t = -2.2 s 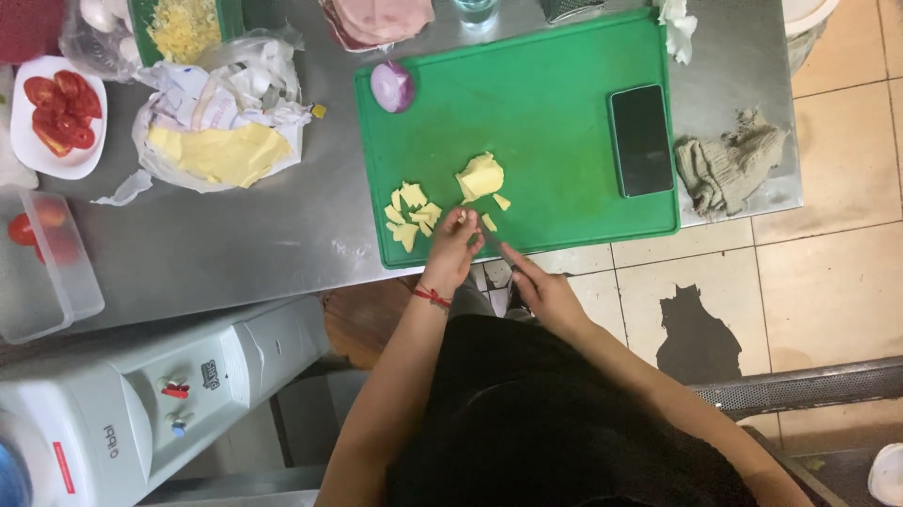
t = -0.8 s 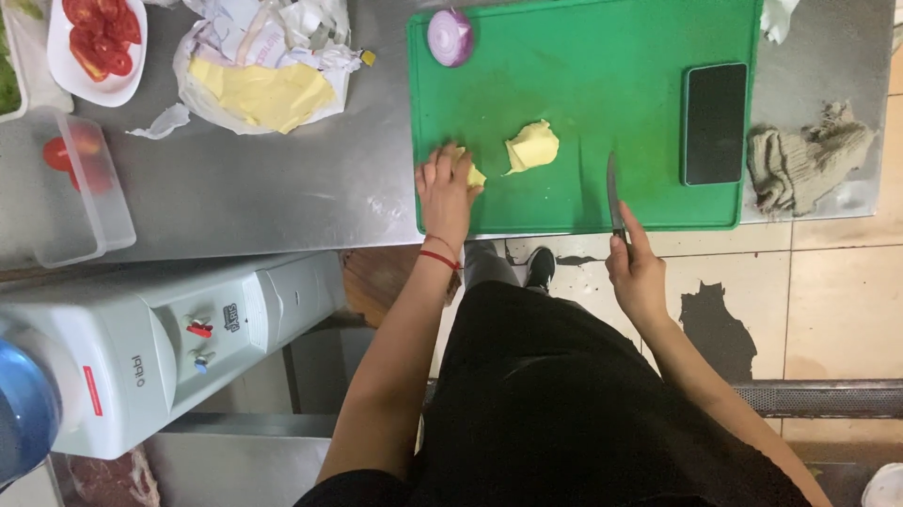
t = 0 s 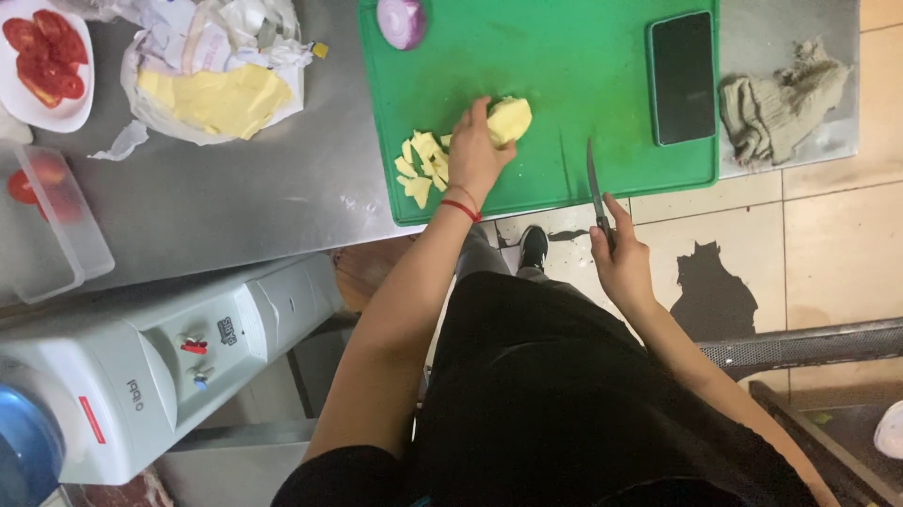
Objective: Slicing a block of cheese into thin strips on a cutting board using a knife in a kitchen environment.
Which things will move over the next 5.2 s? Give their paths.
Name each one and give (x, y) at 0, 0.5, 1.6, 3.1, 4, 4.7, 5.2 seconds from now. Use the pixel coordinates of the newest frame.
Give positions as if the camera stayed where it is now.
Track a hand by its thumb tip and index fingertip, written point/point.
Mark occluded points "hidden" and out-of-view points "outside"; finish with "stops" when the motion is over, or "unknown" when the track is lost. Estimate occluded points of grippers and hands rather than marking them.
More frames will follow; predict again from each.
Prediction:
small kitchen knife: (597, 199) (548, 206) (520, 190) (524, 171) (508, 196) (507, 198) (500, 198)
block of yellow cheese: (508, 121) (501, 155) (498, 158) (494, 158) (492, 161) stops
left hand: (508, 144)/(490, 104) (506, 178)/(490, 140) (502, 178)/(490, 153) (503, 173)/(482, 129) (500, 170)/(474, 153) (501, 175)/(474, 152) (500, 185)/(472, 155)
right hand: (596, 234)/(606, 201) (554, 230)/(560, 215) (521, 209)/(533, 207) (530, 192)/(544, 200) (511, 213)/(524, 209) (520, 221)/(525, 209) (512, 223)/(519, 208)

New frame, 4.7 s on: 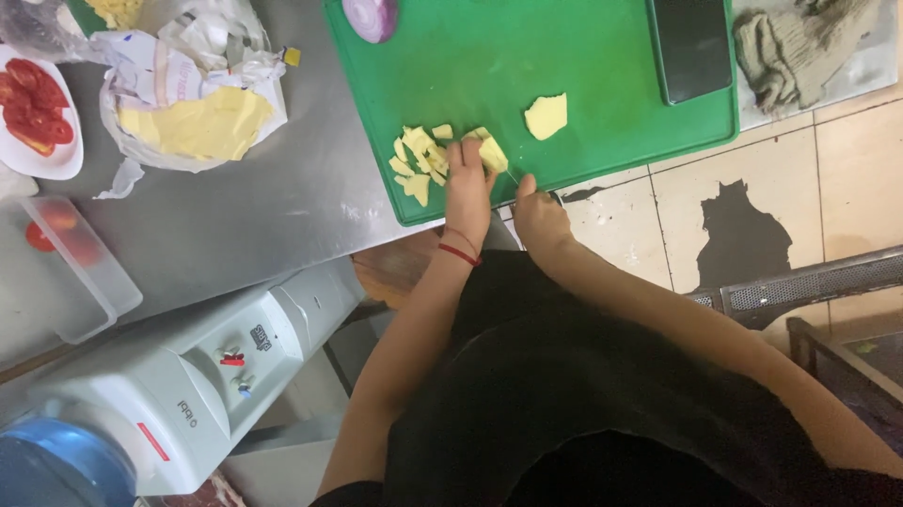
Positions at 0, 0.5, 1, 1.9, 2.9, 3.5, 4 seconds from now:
small kitchen knife: (512, 177) (504, 178) (539, 144) (565, 20) (505, 177) stops
block of yellow cheese: (488, 152) (486, 155) (477, 160) (469, 145) (490, 138) stops
squarish cheese slab: (546, 115) (546, 115) (546, 115) (542, 50) (551, 49) stops
left hand: (502, 159)/(469, 139) (501, 169)/(468, 143) (484, 165)/(460, 151) (472, 159)/(457, 125) (488, 151)/(482, 128) (493, 142)/(480, 125) (484, 144)/(474, 128)
right hand: (528, 200)/(533, 187) (521, 204)/(526, 186) (551, 166)/(556, 187) (537, 69)/(565, 78) (506, 198)/(514, 201) stops

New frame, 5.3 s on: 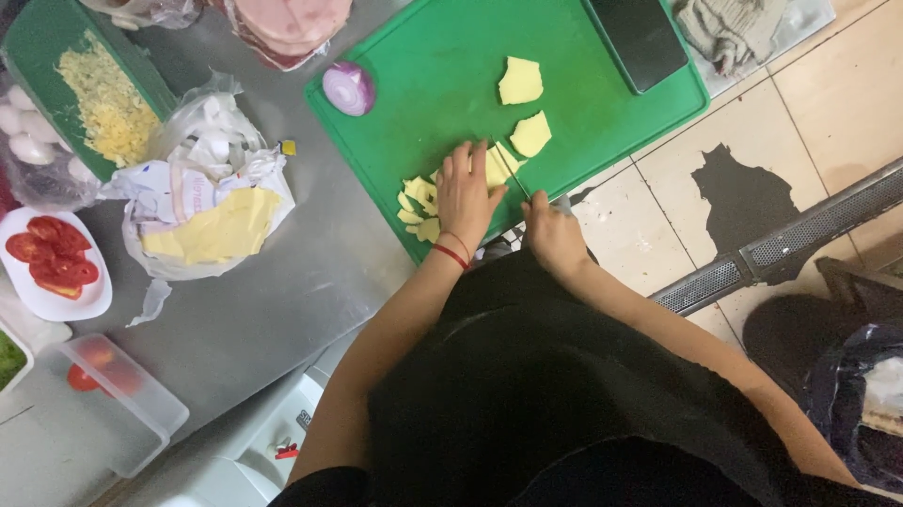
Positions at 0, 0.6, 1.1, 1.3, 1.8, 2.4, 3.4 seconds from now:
left hand: (502, 189)/(484, 143) (499, 185)/(494, 156) (498, 185)/(491, 158) (497, 186)/(488, 160) (498, 187)/(491, 162) (492, 184)/(482, 155) (498, 196)/(481, 160)
right hand: (525, 205)/(533, 209) (533, 196)/(546, 195) (535, 207)/(550, 211) (530, 210)/(543, 212) (527, 202)/(541, 203) (525, 212)/(537, 213) (526, 211)/(538, 217)

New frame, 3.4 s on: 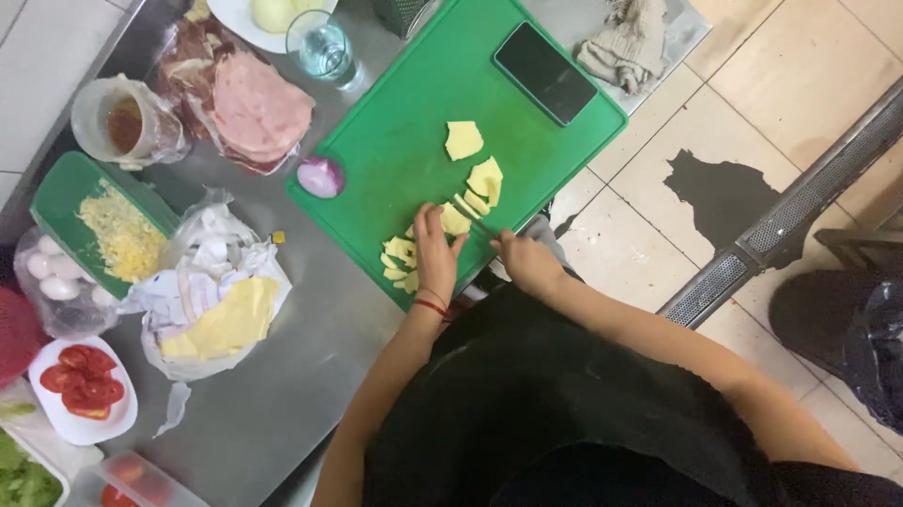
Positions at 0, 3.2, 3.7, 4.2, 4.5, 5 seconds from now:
small kitchen knife: (485, 231) outside (780, 347) (510, 210) (514, 209) (499, 206)
block of yellow cheese: (453, 220) hidden (623, 173) (472, 198) stops
left hand: (466, 237)/(442, 209) (696, 398)/(689, 399) (597, 274)/(600, 264) (481, 239)/(480, 212) (480, 239)/(480, 203) (477, 233)/(478, 202)
right hand: (495, 245)/(509, 248) outside (767, 390)/(781, 355) (537, 233)/(511, 206) (525, 231)/(515, 205) (514, 222)/(528, 220)

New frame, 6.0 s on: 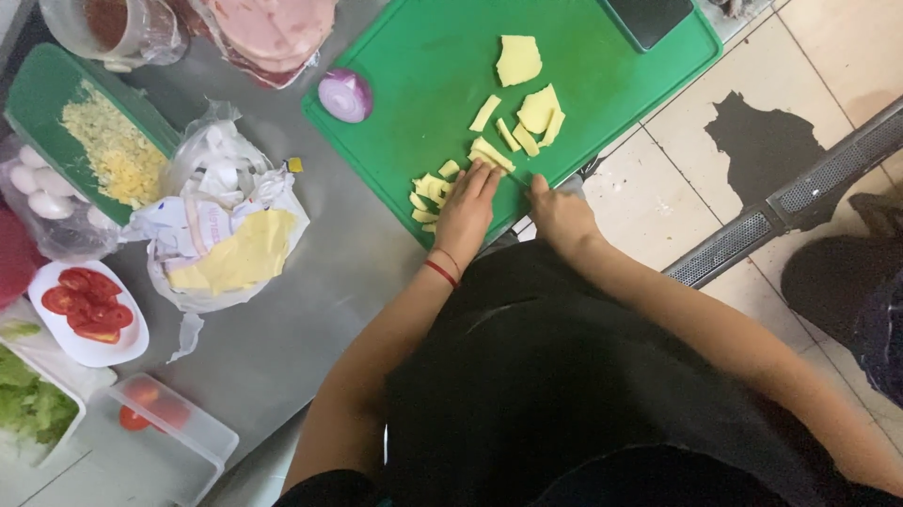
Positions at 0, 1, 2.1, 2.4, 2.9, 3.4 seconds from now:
small kitchen knife: (518, 180) (513, 182) (506, 177) (499, 166) (573, 155) (515, 144)
left hand: (486, 197)/(497, 172) (486, 191)/(492, 170) (478, 187)/(489, 169) (479, 185)/(487, 168) (502, 181)/(500, 155) (488, 172)/(486, 166)
right hand: (538, 204)/(540, 196) (523, 194)/(536, 189) (524, 196)/(535, 194) (518, 172)/(524, 183) (555, 168)/(570, 166) (511, 162)/(542, 138)

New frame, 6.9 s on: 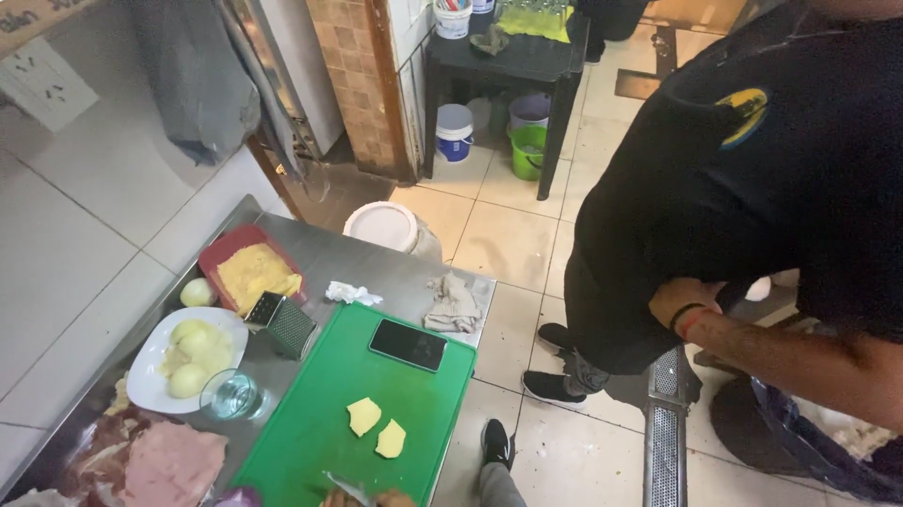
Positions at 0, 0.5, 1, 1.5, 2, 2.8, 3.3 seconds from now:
small kitchen knife: hidden hidden (457, 459) (428, 445) (417, 453) (442, 453) (418, 477)
angular cheese slab: (391, 439) (391, 439) (391, 439) (391, 439) (391, 439) (391, 434) (384, 464)

